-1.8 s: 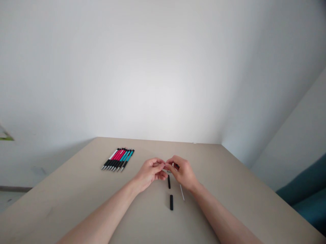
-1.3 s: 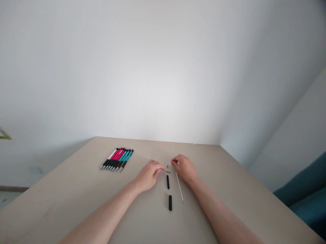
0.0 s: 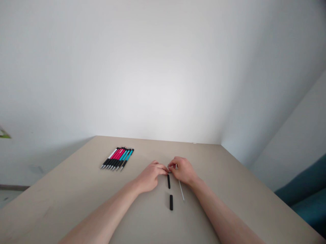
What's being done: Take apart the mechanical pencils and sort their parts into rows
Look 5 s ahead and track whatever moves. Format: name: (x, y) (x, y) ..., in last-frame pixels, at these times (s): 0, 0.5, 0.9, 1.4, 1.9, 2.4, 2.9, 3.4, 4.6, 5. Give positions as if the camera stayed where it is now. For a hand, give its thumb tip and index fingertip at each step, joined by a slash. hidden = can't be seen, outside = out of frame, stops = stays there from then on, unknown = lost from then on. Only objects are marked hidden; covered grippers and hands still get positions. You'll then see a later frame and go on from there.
thin black tube: (169, 182) (169, 182) (169, 182) (169, 182) (169, 183) (170, 188) stops
thin white refill: (181, 188) (181, 188) (181, 188) (181, 188) (181, 188) (181, 188) (181, 188) (181, 188) (181, 188) (180, 197)
left hand: (156, 177)/(172, 177) (159, 174)/(170, 177) (167, 188)/(176, 191) (169, 199)/(176, 202) (166, 182)/(174, 185) (168, 188)/(174, 193) (165, 176)/(169, 179) (162, 175)/(165, 181) (167, 166)/(164, 174) (166, 166)/(164, 174)
right hand: (171, 168)/(169, 169) (175, 170)/(171, 171) (174, 173)/(170, 172) (175, 172)/(169, 173) (172, 172)/(169, 173) (173, 173)/(170, 175) (175, 175)/(169, 177) (174, 175)/(167, 178) (179, 166)/(179, 170) (183, 182)/(180, 182)

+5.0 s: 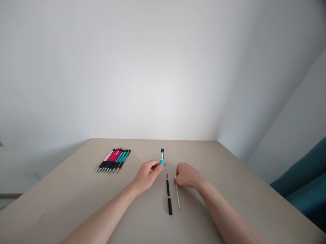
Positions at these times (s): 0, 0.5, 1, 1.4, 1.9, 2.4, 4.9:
teal pencil barrel with clip: (162, 157) (167, 160) (181, 150) (174, 166) stops
right hand: (180, 180)/(178, 180) (164, 161)/(167, 170) (180, 151)/(178, 155) (174, 160)/(174, 167) (173, 162)/(174, 167) (175, 161)/(176, 164) unknown

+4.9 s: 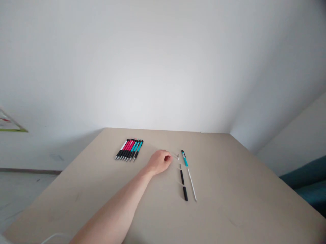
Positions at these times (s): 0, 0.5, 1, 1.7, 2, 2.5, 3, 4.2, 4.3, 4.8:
teal mechanical pencil: (139, 150) (139, 150) (139, 150) (142, 144) (155, 141) (179, 154) (174, 148) (174, 151) (173, 155) (170, 155)
left hand: (171, 158)/(172, 161) (171, 158)/(172, 159) (161, 150)/(163, 151) (139, 146)/(138, 148) (155, 143)/(154, 143) (174, 155)/(175, 156) (179, 152)/(180, 155) (184, 159)/(179, 158) (183, 159)/(183, 156) (181, 159)/(178, 162)

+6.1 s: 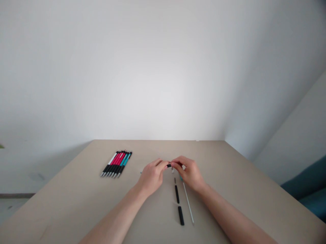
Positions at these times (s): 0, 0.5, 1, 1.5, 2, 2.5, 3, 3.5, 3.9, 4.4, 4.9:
teal mechanical pencil: (159, 167) (158, 167) (158, 167) (158, 168) (158, 167) (158, 167) (158, 167) (157, 168) (158, 168) (163, 170) (166, 172)
silver cone tip: hidden (175, 160) (173, 166) (172, 168) (172, 168) (172, 168) (172, 168) (172, 168) (172, 168) hidden hidden
left hand: (165, 167)/(171, 165) (163, 165)/(168, 163) (164, 165)/(169, 163) (164, 166)/(169, 163) (164, 166)/(169, 163) (164, 166)/(169, 163) (164, 165)/(169, 163) (163, 165)/(168, 163) (163, 166)/(168, 163) (170, 172)/(170, 169) (169, 173)/(168, 178)
right hand: (173, 163)/(171, 165) (178, 159)/(174, 162) (179, 166)/(171, 154) (178, 168)/(170, 156) (183, 162)/(176, 156) (181, 166)/(178, 157) (185, 166)/(185, 169) (189, 191)/(187, 192) (182, 181)/(186, 187) (173, 166)/(180, 178) (174, 168)/(179, 181)

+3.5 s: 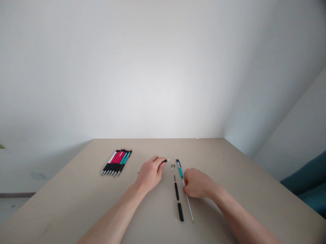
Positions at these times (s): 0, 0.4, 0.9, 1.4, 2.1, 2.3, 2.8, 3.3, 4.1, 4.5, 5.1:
teal mechanical pencil: (157, 165) (158, 166) (163, 168) (166, 169) (164, 169) (162, 167) (163, 168) (165, 169) (164, 170) (164, 170) (161, 172)
left hand: (163, 163)/(168, 160) (163, 164)/(168, 161) (170, 170)/(170, 167) (169, 170)/(168, 175) (166, 170)/(167, 173) (166, 169)/(167, 169) (164, 168)/(166, 170) (168, 170)/(168, 171) (168, 171)/(168, 173) (168, 171)/(166, 175) (168, 173)/(166, 176)
right hand: (189, 187)/(187, 189) (182, 178)/(186, 184) (172, 164)/(180, 175) (174, 166)/(179, 178) (173, 169)/(175, 176) (174, 164)/(176, 176) (174, 166)/(176, 176) (173, 166)/(177, 175) (172, 169)/(174, 172) (173, 166)/(176, 177) (173, 170)/(172, 171)

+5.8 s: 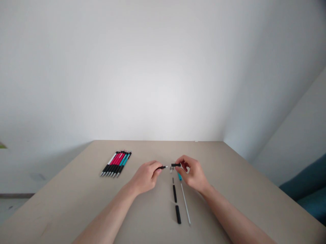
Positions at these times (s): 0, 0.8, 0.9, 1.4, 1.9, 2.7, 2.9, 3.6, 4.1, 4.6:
teal mechanical pencil: (158, 169) (158, 173) (158, 173) (155, 170) (150, 168) (150, 168) (150, 169) (159, 173) (161, 169) (161, 169)
black rubber grip: (176, 165) (169, 170) (169, 170) (168, 171) (170, 211) (172, 211) stops
left hand: (162, 170)/(163, 173) (165, 177)/(170, 164) (165, 178)/(170, 164) (164, 177)/(166, 165) (157, 172)/(161, 163) (158, 174)/(163, 166) (158, 174)/(163, 167) (155, 179)/(169, 167) (161, 171)/(165, 169) (164, 172)/(164, 171)
right hand: (177, 167)/(176, 166) (170, 172)/(168, 165) (170, 171)/(169, 166) (169, 177)/(170, 169) (173, 225)/(169, 207) (174, 222)/(170, 207) (174, 225)/(171, 208) (170, 176)/(173, 184) (171, 171)/(178, 181) (171, 168)/(174, 179)

